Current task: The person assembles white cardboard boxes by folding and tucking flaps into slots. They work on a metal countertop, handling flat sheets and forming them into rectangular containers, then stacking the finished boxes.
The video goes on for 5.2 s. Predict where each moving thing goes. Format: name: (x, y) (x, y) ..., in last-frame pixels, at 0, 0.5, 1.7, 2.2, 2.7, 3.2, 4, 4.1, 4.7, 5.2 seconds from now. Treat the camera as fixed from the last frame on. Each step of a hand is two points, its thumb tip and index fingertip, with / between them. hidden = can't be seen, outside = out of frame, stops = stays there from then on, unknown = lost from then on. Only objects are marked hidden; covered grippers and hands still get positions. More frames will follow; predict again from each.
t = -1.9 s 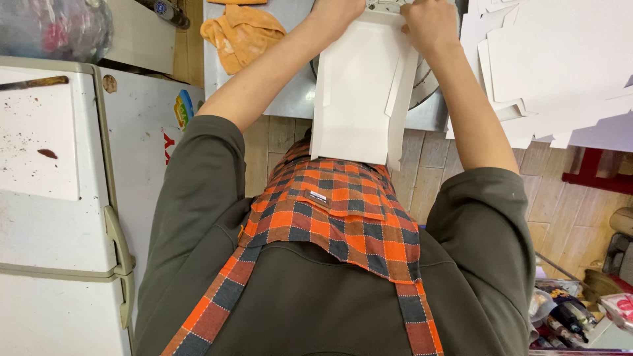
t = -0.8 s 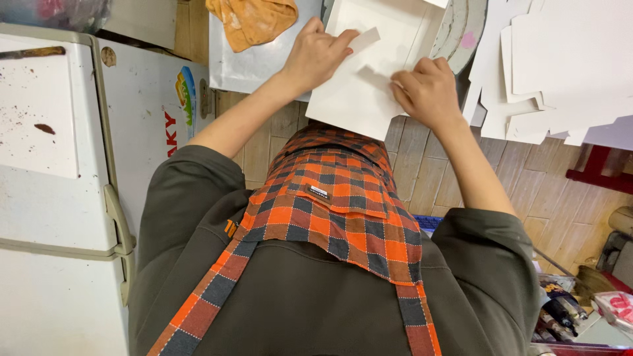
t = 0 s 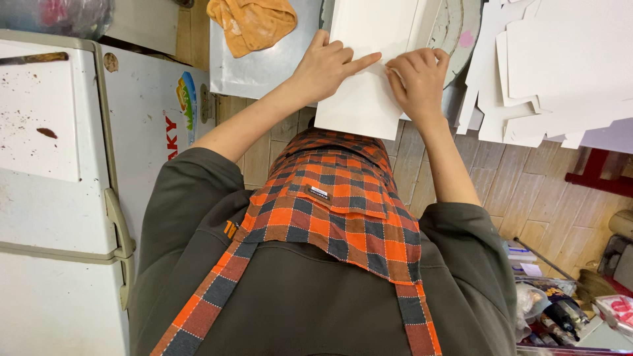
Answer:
white cardboard box: (376, 51) (381, 50) (379, 58) (388, 60) (385, 59) (386, 46) (378, 41) (375, 40) (355, 37) (356, 37)
left hand: (344, 64)/(379, 51) (316, 68)/(331, 61) (329, 87)/(323, 85) (341, 88)/(334, 90) (337, 86)/(332, 88) (354, 109)/(380, 75) (418, 97)/(423, 75) (420, 82)/(424, 72) (400, 42)/(397, 23) (405, 43)/(406, 25)
right hand: (389, 70)/(393, 66) (415, 93)/(415, 77) (416, 100)/(420, 96) (413, 122)/(439, 113) (409, 110)/(422, 110) (430, 85)/(462, 63) (435, 72)/(430, 57) (432, 65)/(437, 51) (396, 43)/(437, 17) (401, 49)/(436, 11)

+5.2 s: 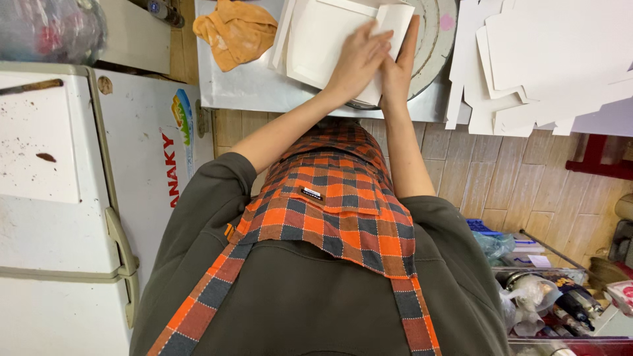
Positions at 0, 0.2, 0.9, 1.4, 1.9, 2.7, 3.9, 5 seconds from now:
white cardboard box: (338, 45) (338, 43) (332, 48) (333, 55) (364, 83) (357, 99) (368, 110) (366, 119)
left hand: (386, 47)/(385, 30) (380, 37)/(385, 28) (379, 31)/(379, 19) (379, 23)/(393, 2) unknown
right hand: (383, 53)/(413, 15) (380, 60)/(410, 15) (373, 62)/(400, 9) (381, 59)/(402, 4) (410, 51)/(420, 41) (402, 64)/(412, 60) (418, 74)/(418, 67) (418, 102)/(407, 88)

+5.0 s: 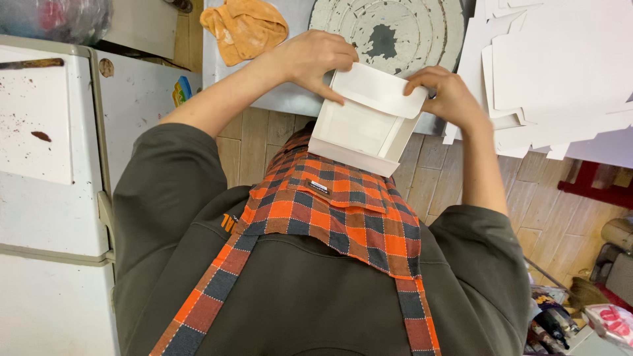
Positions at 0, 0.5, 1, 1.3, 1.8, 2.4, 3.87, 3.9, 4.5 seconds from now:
white cardboard box: (365, 121) (364, 122) (359, 122) (356, 121) (353, 120) (351, 117) (361, 105) (360, 105) (364, 97)
left hand: (340, 92)/(335, 69) (356, 67)/(362, 62) (364, 77)/(364, 67) (373, 80)/(371, 71) (374, 72)/(369, 66) (373, 76)/(370, 67) (350, 49)/(351, 39) (350, 48)/(350, 39) (356, 57)/(352, 20)
right hand: (417, 109)/(408, 94) (398, 93)/(406, 74) (387, 85)/(399, 77) (386, 82)/(394, 72) (380, 99)/(366, 96) (381, 84)/(379, 73) (383, 60)/(392, 56) (384, 60)/(392, 56) (381, 43)/(389, 44)

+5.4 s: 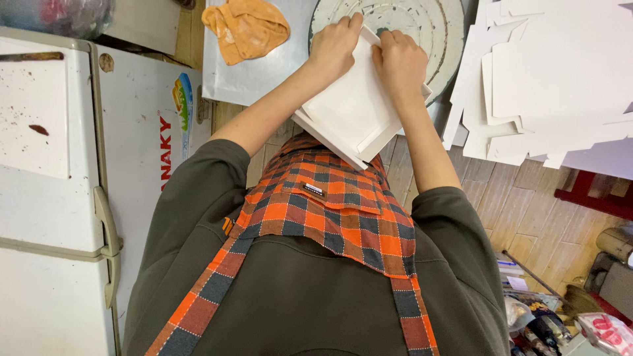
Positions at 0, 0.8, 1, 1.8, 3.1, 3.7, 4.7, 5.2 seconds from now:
white cardboard box: (358, 101) (356, 104) (355, 105) (369, 104) (384, 87) (382, 82) (377, 81) (390, 84)
left hand: (342, 52)/(355, 21) (355, 43)/(364, 12) (354, 39)/(363, 17) (358, 46)/(357, 34) (362, 25)/(360, 19) (356, 22)/(359, 12) (327, 42)/(327, 31) (390, 33)/(395, 20)
right hand: (378, 47)/(386, 49) (378, 48)/(385, 50) (377, 50)/(384, 50) (365, 57)/(383, 47) (375, 30)/(375, 8) (372, 19)/(373, 7) unknown

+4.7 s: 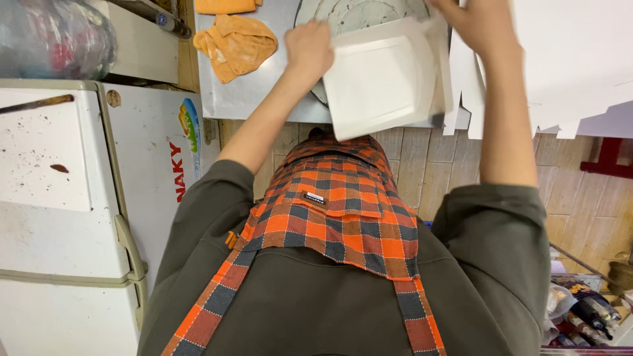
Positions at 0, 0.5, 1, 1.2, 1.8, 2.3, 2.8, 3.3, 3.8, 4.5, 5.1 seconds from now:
white cardboard box: (381, 77) (395, 79) (398, 115) (392, 123) (388, 131) (385, 131) (383, 128) (392, 110) (383, 93) stops
left hand: (326, 46)/(325, 35) (388, 28)/(392, 15) (383, 67)/(383, 46) (376, 68)/(376, 67) (376, 108)/(381, 77) (389, 74)/(391, 75) (384, 80)/(391, 70) (383, 56)/(385, 34) (370, 48)/(378, 22) (376, 35)/(387, 17) (386, 41)/(395, 16)

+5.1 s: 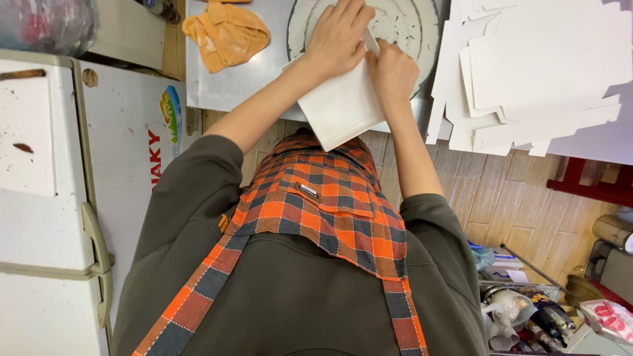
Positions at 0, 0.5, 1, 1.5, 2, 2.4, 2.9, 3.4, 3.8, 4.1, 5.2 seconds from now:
white cardboard box: (344, 91) (340, 85) (339, 75) (349, 46) (339, 41) (338, 37) (525, 96) outside (624, 141) stops
flat white cardboard sheet: (544, 76) (544, 76) (544, 76) (544, 76) (544, 76) (544, 76) (544, 76) (538, 84) (557, 85) (535, 68) (382, 50)
left hand: (354, 43)/(362, 20) (347, 71)/(353, 48) (299, 106)/(282, 66) (289, 52)/(289, 12) (296, 51)/(297, 12) (315, 49)/(302, 33) (520, 108)/(534, 78) (504, 119)/(533, 100) (528, 110)/(526, 108) (590, 65)/(573, 73) (338, 131)/(343, 123)
right hand: (369, 54)/(381, 53) (372, 67)/(384, 48) (381, 99)/(388, 96) (370, 86)/(381, 80) (375, 96)/(386, 80) (479, 113)/(482, 103) (580, 136)/(582, 129) outside/(607, 156) (619, 150)/(608, 145) (567, 140)/(611, 123) (418, 106)/(411, 98)

